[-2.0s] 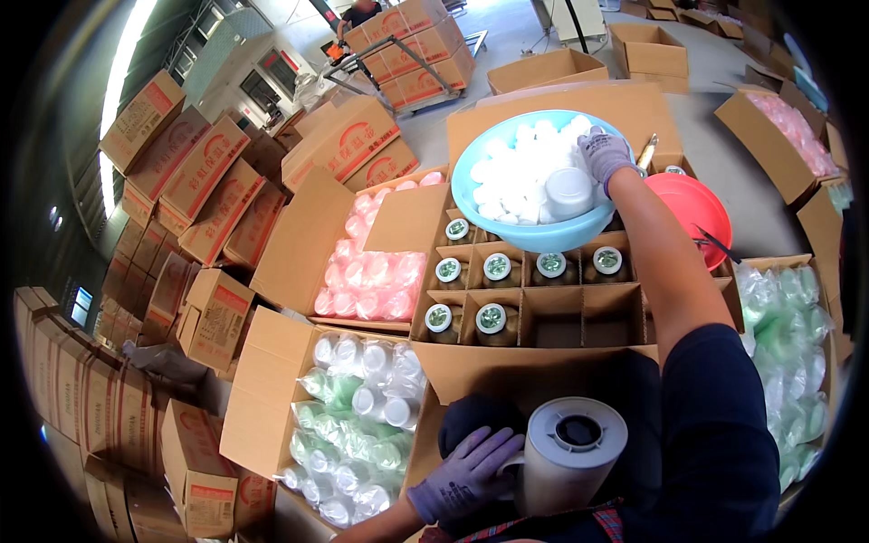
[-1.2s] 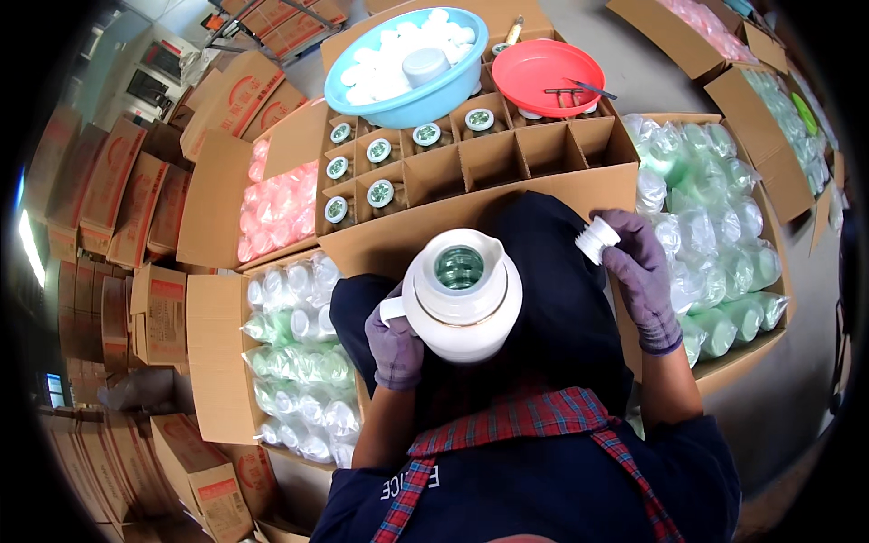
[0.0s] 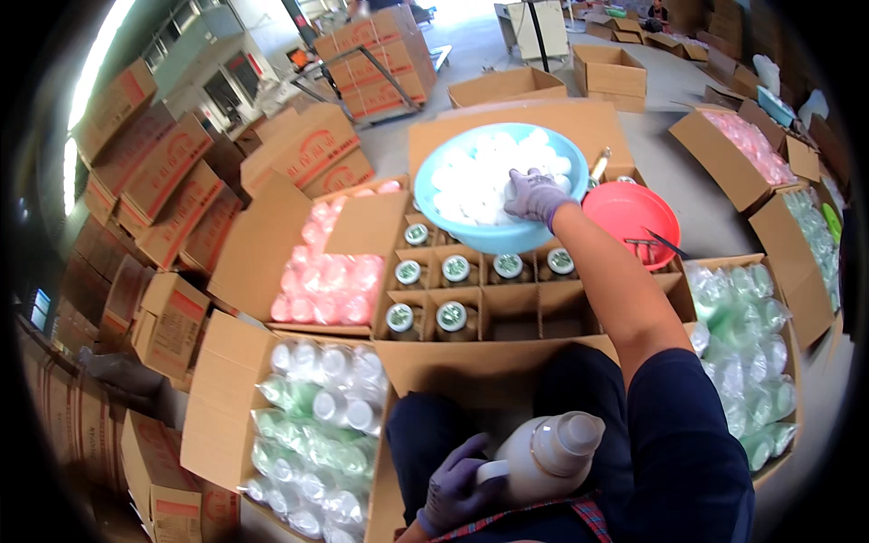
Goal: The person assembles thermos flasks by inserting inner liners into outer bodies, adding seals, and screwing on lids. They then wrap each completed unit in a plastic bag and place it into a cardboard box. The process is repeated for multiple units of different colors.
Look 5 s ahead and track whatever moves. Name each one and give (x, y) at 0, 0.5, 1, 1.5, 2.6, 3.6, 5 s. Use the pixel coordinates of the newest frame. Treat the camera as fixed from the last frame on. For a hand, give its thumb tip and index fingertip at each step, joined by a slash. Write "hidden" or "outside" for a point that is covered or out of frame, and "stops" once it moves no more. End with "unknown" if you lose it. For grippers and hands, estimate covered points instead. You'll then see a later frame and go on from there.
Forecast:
white thermos flask with handle: (540, 460) (532, 465) (545, 461) (526, 456) (553, 463) (531, 479) (512, 471)
white thermos cup lid: (521, 197) (569, 441) (542, 412) (509, 408) (533, 402) (538, 407) (513, 402)
left hand: (501, 479)/(488, 467) (503, 483)/(505, 471) (552, 508)/(536, 496) (557, 497)/(538, 486) (526, 496)/(513, 480) (365, 407)/(348, 394) (495, 475)/(506, 457)
right hand: (504, 204)/(513, 167) (574, 469)/(564, 406) (550, 423)/(566, 383) (510, 414)/(512, 382) (562, 399)/(559, 360) (559, 420)/(565, 378) (563, 434)/(565, 415)

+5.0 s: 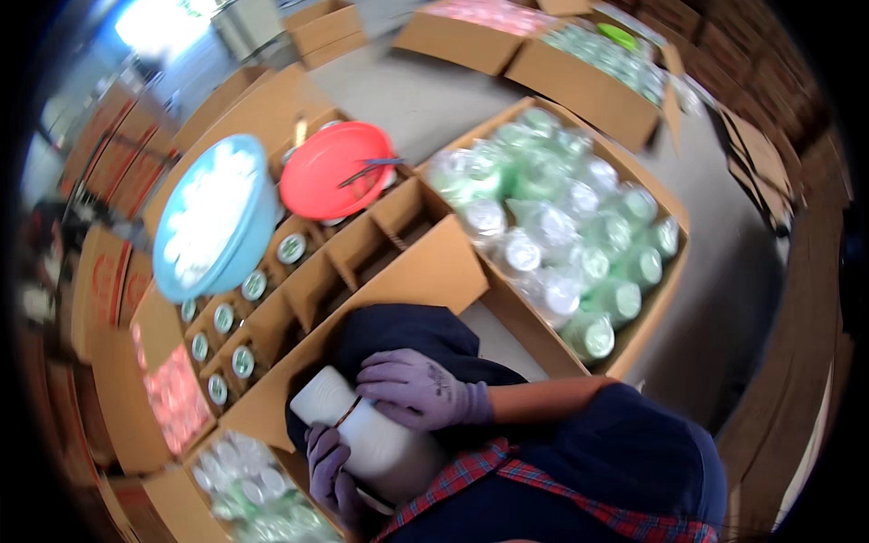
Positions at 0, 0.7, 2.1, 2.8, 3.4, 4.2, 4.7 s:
white thermos flask with handle: (384, 451) (406, 440) (435, 392) (382, 462) stops
white thermos cup lid: (324, 399) (337, 398) (371, 340) (347, 375) (320, 413) stops
clear plastic bag: hidden hidden (259, 479) (233, 474) (250, 298) (266, 342) (250, 334)
left hand: (350, 473)/(348, 453) (368, 472)/(355, 445) (263, 480)/(240, 489) (282, 493)/(241, 476) (229, 368)/(219, 358) (225, 363)/(201, 339) (228, 387)/(202, 367)
right hand: (384, 403)/(367, 388) (393, 391)/(371, 382) (381, 310)/(370, 295) (295, 426)/(252, 387) (260, 288)/(246, 229) (277, 335)/(266, 318) (259, 353)/(253, 335)

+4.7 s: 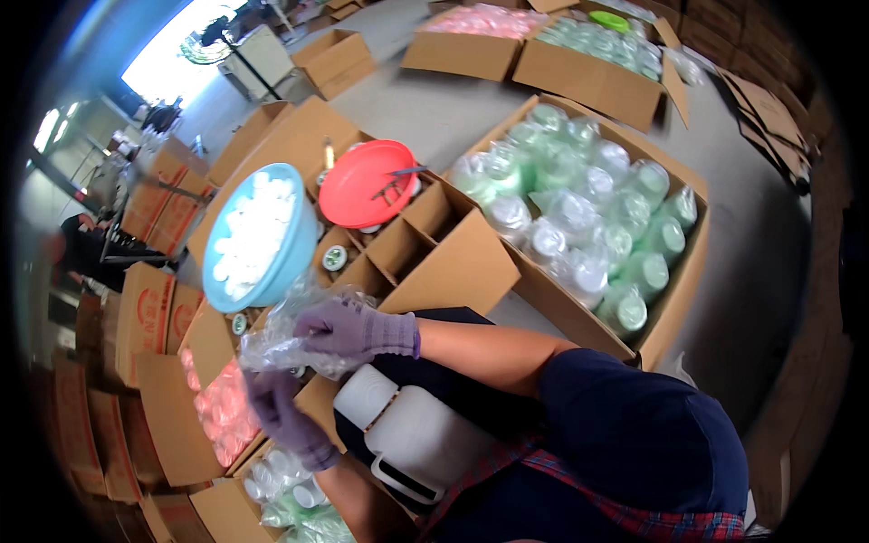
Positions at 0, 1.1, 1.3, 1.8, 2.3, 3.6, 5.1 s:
white thermos flask with handle: (424, 441) (424, 441) (424, 441) (444, 434) (404, 474) (292, 495) (356, 400)
white thermos cup lid: (365, 396) (365, 396) (365, 396) (382, 387) (334, 504) (279, 489) (422, 377)
clear plastic bag: (299, 333) (318, 338) (337, 391) (422, 419) (393, 479) (291, 495) (373, 395)
left hand: (279, 382)/(254, 367) (303, 405)/(296, 381) (345, 450)/(333, 430) (456, 528)/(450, 514) (434, 517)/(426, 498) (314, 495)/(314, 500) (384, 428)/(353, 426)
right hand: (308, 349)/(302, 334) (359, 308)/(358, 314) (408, 376)/(408, 374) (554, 439)/(550, 431) (532, 416)/(509, 413) (467, 420)/(453, 413) (442, 453)/(413, 438)

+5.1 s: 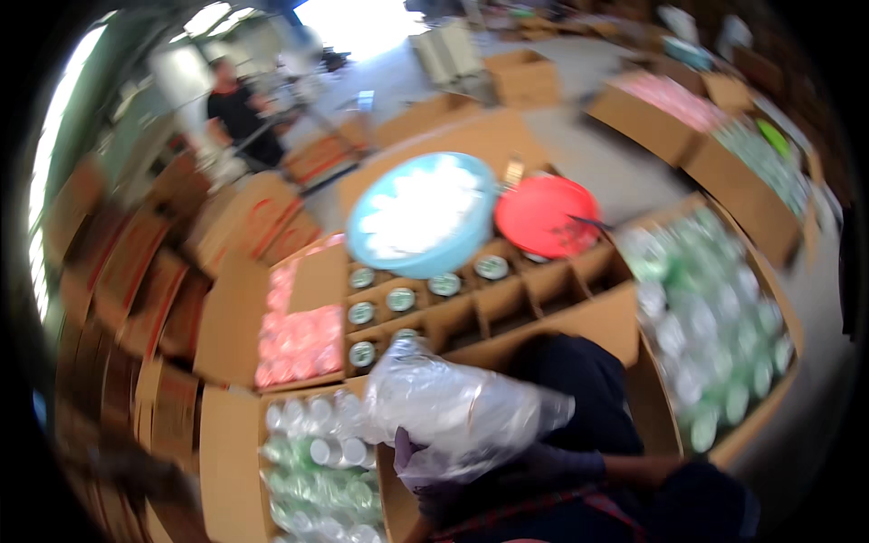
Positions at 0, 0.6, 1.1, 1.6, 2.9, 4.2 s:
white thermos flask with handle: (441, 407) (464, 398) (711, 259) (665, 268) hidden hidden
white thermos cup lid: (516, 411) (538, 384) (731, 307) (667, 257) hidden hidden
clear plastic bag: (459, 410) (487, 399) (714, 267) (666, 266) hidden hidden
cardboard box of white and green flasks: (315, 468) (315, 468) (315, 468) (315, 468) (346, 505) (366, 526)
left hand: (452, 442)/(426, 429) (504, 456)/(491, 434) (393, 458)/(385, 448) (380, 478)/(363, 471) outside outside
right hand: (499, 484)/(478, 461) (498, 447)/(484, 443) (679, 307)/(682, 304) (653, 290)/(656, 299) (663, 240)/(663, 229) (602, 266)/(603, 255)

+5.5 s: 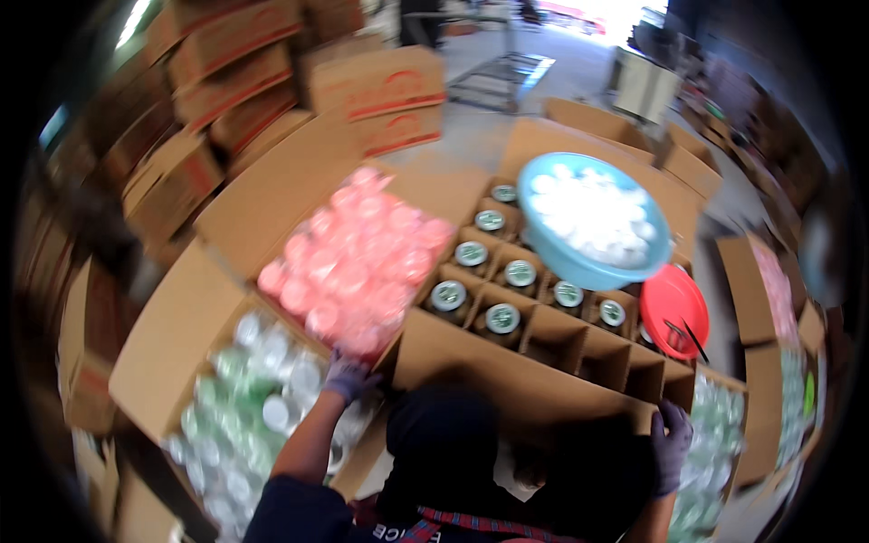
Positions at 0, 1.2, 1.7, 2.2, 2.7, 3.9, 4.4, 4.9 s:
clear plastic bag: hidden (370, 320) (370, 349) (356, 365) (321, 348) (418, 313) (437, 403) (586, 512)
clear plastic bag: hidden hidden hidden (365, 276) (364, 277) (371, 263) (418, 380) (470, 476)
clear plastic bag: hidden hidden hidden hidden hidden (330, 273) (311, 361) (404, 478)
left hand: (378, 378)/(364, 375) (337, 302)/(334, 303) (356, 378)/(357, 375) (327, 393)/(330, 391) (302, 390)/(298, 386) (375, 340)/(378, 293) (429, 392)/(447, 352) (401, 424)/(436, 376)
right hand: (660, 415)/(665, 402) (638, 398)/(641, 386) (503, 367)/(495, 335) (386, 303)/(390, 299) (369, 322)/(373, 308) (427, 312)/(401, 327) (442, 430)/(455, 417) (615, 495)/(626, 449)

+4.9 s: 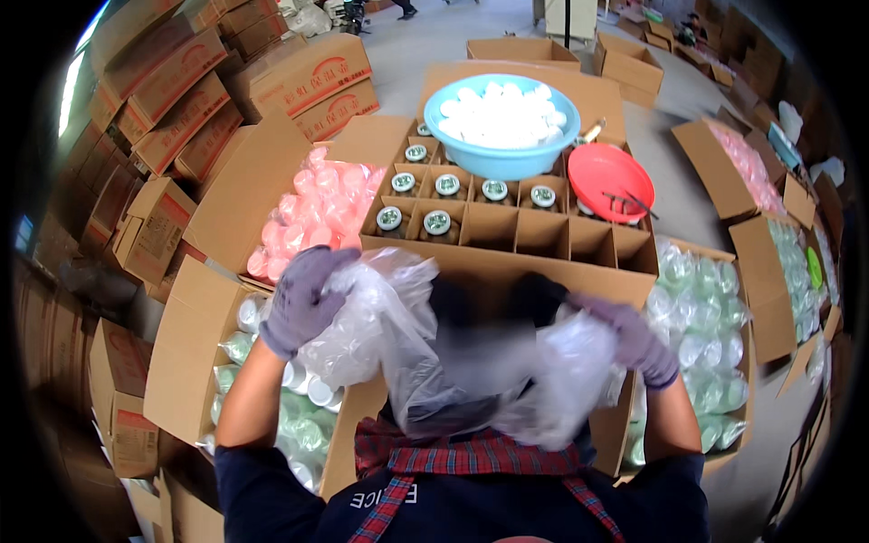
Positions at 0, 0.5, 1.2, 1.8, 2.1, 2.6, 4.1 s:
clear plastic bag: (557, 373) (601, 370) (667, 343) (664, 346) (636, 341) (576, 381) (560, 388)
clear plastic bag: (405, 333) (494, 365) (503, 371) (496, 348) (501, 317) (452, 343) (451, 327)
clear plastic bag: (342, 337) (374, 367) (374, 367) (374, 367) (373, 354) (381, 354) (486, 355)
left hand: (342, 303)/(352, 250) (570, 367)/(588, 305) (509, 320)/(517, 303) (613, 413)/(642, 355) (442, 371)/(434, 313) (460, 374)/(468, 344) (412, 387)/(431, 360)
right hand: (581, 350)/(573, 299) (607, 315)/(592, 282) (641, 326)/(649, 318) (605, 358)/(620, 323) (656, 317)/(654, 303) (501, 363)/(493, 341) (542, 343)/(540, 327)

